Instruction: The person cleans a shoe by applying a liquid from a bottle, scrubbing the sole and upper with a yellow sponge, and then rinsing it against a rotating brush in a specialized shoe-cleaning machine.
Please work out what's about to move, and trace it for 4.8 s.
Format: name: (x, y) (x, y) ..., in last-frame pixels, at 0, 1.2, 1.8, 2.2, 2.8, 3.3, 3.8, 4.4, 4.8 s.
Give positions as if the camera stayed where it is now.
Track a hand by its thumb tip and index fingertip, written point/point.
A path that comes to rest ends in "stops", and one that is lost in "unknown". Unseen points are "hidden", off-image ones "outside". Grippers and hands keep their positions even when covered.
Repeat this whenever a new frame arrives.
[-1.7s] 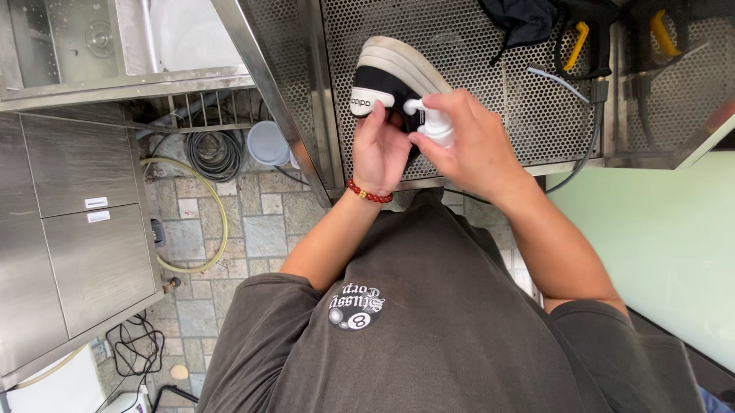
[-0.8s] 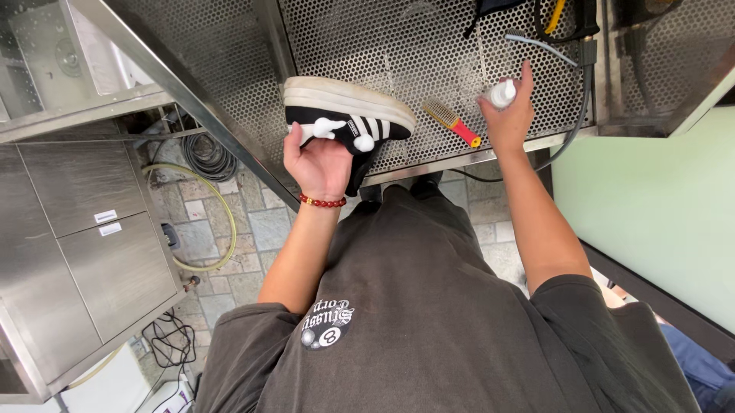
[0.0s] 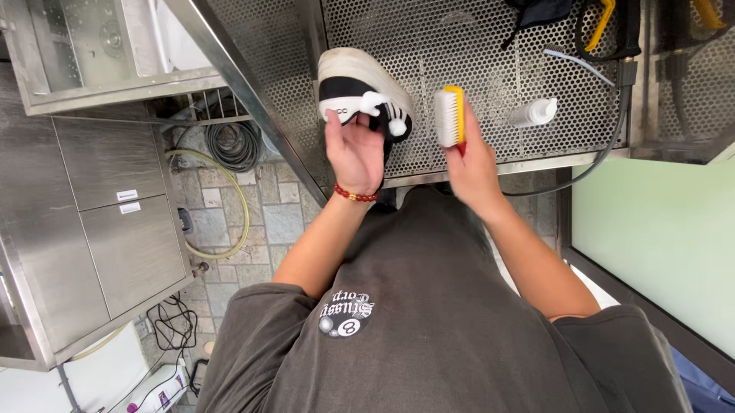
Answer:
black sneaker with white stripes: (363, 94) (379, 78) (466, 92) (568, 250) (523, 304) (544, 302) (523, 255) (463, 165) (443, 150)
yellow scrub brush with red handle: (451, 118) (445, 115) (493, 112) (536, 253) (497, 330) (519, 332) (506, 294) (479, 234) (459, 222)
left hand: (328, 112)/(346, 87) (322, 103)/(355, 87) (426, 109)/(452, 84) (527, 238)/(583, 224) (493, 281)/(533, 285) (500, 295)/(548, 282) (481, 232)/(519, 231) (413, 176)/(455, 153) (371, 175)/(426, 136)
right hand: (445, 139)/(463, 94) (444, 136)/(457, 108) (480, 144)/(508, 125) (504, 257)/(545, 268) (465, 320)/(498, 347) (484, 326)/(527, 348) (480, 304)/(513, 306) (455, 239)/(488, 234) (444, 231)/(473, 226)

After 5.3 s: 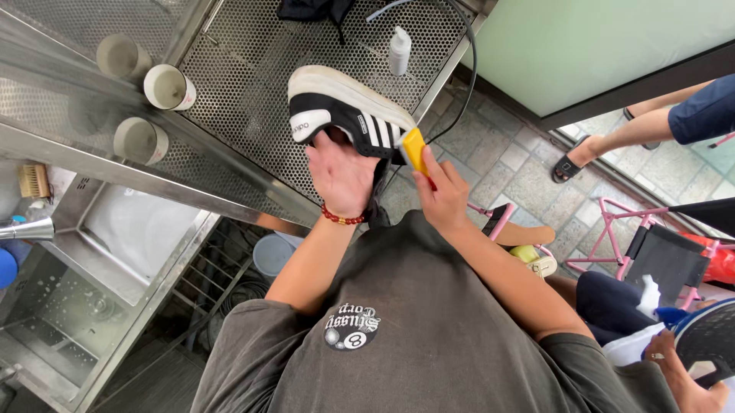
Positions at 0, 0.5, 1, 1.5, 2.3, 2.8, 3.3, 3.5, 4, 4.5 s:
black sneaker with white stripes: (347, 115) (364, 127) (336, 149) (333, 142) (353, 95) (325, 70) (318, 97) (320, 113) (324, 131) (328, 133)
yellow scrub brush with red handle: (415, 151) (393, 144) (370, 144) (381, 164) (428, 84) (371, 135) (345, 107) (310, 35) (333, 98) (341, 40)
left hand: (309, 152)/(327, 110) (348, 168)/(373, 130) (384, 185)/(381, 169) (384, 205)/(383, 183) (374, 167)/(371, 123) (293, 122)/(323, 79) (373, 137)/(337, 98) (398, 138)/(342, 103) (395, 145)/(350, 114) (392, 143)/(344, 121)
right hand: (415, 170)/(425, 143) (399, 167)/(413, 142) (389, 171)/(389, 141) (395, 183)/(393, 153) (409, 129)/(405, 112) (384, 158)/(374, 116) (356, 116)/(343, 80) (335, 63)/(323, 23) (357, 93)/(342, 62) (356, 64)/(344, 32)

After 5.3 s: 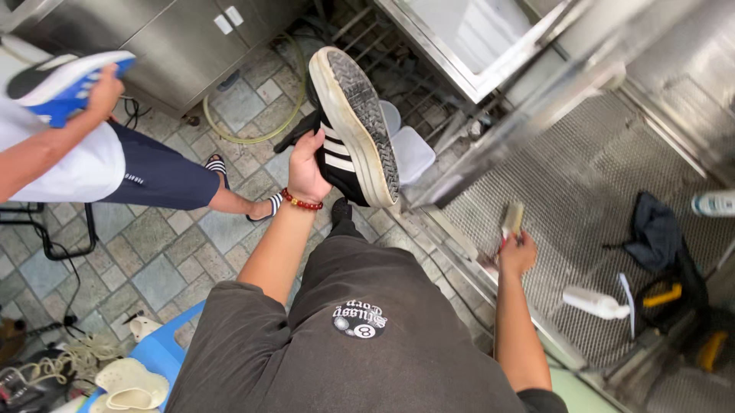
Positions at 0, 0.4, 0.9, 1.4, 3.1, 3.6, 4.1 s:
black sneaker with white stripes: (350, 128) (257, 73) outside outside outside outside outside
yellow scrub brush with red handle: (512, 221) (454, 187) hidden hidden hidden hidden hidden
left hand: (320, 131)/(334, 115) (232, 72)/(244, 69) outside outside outside outside outside
right hand: (512, 229)/(527, 225) (393, 151)/(400, 133) (217, 31)/(226, 19) outside outside outside outside

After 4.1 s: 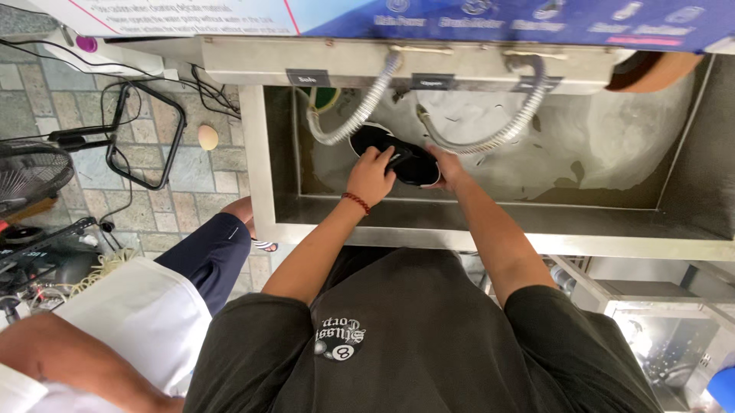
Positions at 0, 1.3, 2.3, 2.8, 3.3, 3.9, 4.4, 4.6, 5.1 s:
black sneaker with white stripes: (397, 155) (431, 181) (442, 158) (437, 158) (423, 160) (341, 140) (337, 145) (335, 152) (333, 127)
left hand: (394, 172)/(394, 148) (399, 165)/(393, 162) (421, 179)/(407, 148) (414, 180)/(400, 142) (361, 126)/(384, 112) (301, 74)/(314, 69) (315, 64)/(334, 66) (320, 61)/(340, 63) (306, 48)/(326, 50)
right hand: (426, 147)/(419, 157) (463, 156)/(465, 155) (464, 167)/(471, 129) (464, 178)/(472, 140) (447, 201)/(475, 158) (336, 195)/(376, 162) (302, 196)/(350, 154) (296, 198)/(346, 152) (286, 136)/(332, 94)

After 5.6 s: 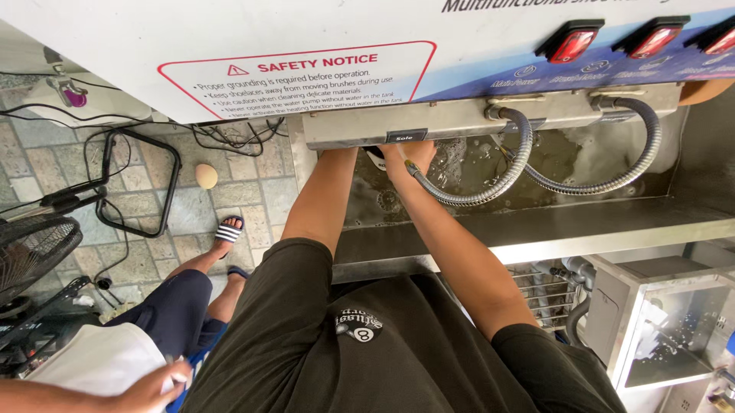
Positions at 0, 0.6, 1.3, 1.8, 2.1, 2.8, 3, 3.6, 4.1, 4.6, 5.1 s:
black sneaker with white stripes: (378, 157) (381, 156) (388, 186) (393, 182) (422, 162) (397, 188) (394, 183) (389, 155) (390, 156) (390, 158) (395, 184)
left hand: (338, 84)/(357, 84) (351, 83)/(367, 86) (340, 109)/(353, 109) (335, 114)/(349, 108) (335, 115)/(350, 101) (324, 124)/(344, 115) (329, 99)/(350, 94) (334, 91)/(352, 89) (337, 89)/(355, 87) (344, 86)/(361, 87) (352, 129)/(360, 123)
right hand: (377, 132)/(400, 122) (366, 168)/(409, 136) (386, 234)/(428, 193) (394, 224)/(431, 186) (430, 183)/(462, 149) (405, 231)/(449, 197) (392, 223)/(435, 183) (379, 160)/(414, 133) (372, 133)/(392, 120) (377, 174)/(416, 141) (400, 226)/(427, 191)

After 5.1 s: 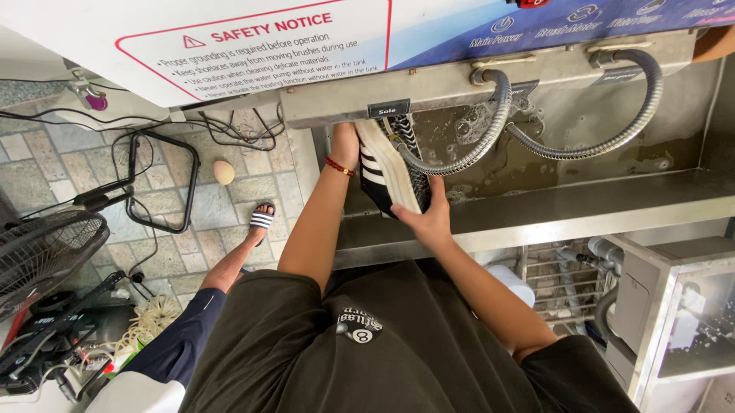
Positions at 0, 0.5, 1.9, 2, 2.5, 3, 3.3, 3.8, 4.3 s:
black sneaker with white stripes: (393, 166) (382, 171) (374, 156) (378, 164) (386, 174) (389, 169) (396, 171) (408, 156) (412, 165)
left hand: (350, 114)/(358, 107) (359, 106)/(363, 101) (340, 79)/(353, 73) (342, 81)/(354, 74) (339, 107)/(353, 104) (336, 105)/(346, 103) (331, 107)/(339, 112) (331, 115)/(338, 113) (360, 119)/(351, 102)
right hand: (396, 208)/(424, 171) (398, 206)/(407, 176) (384, 162)/(397, 130) (388, 186)/(399, 148) (408, 223)/(416, 170) (419, 194)/(407, 170) (438, 179)/(424, 158) (459, 142)/(440, 137) (461, 169)/(432, 161)

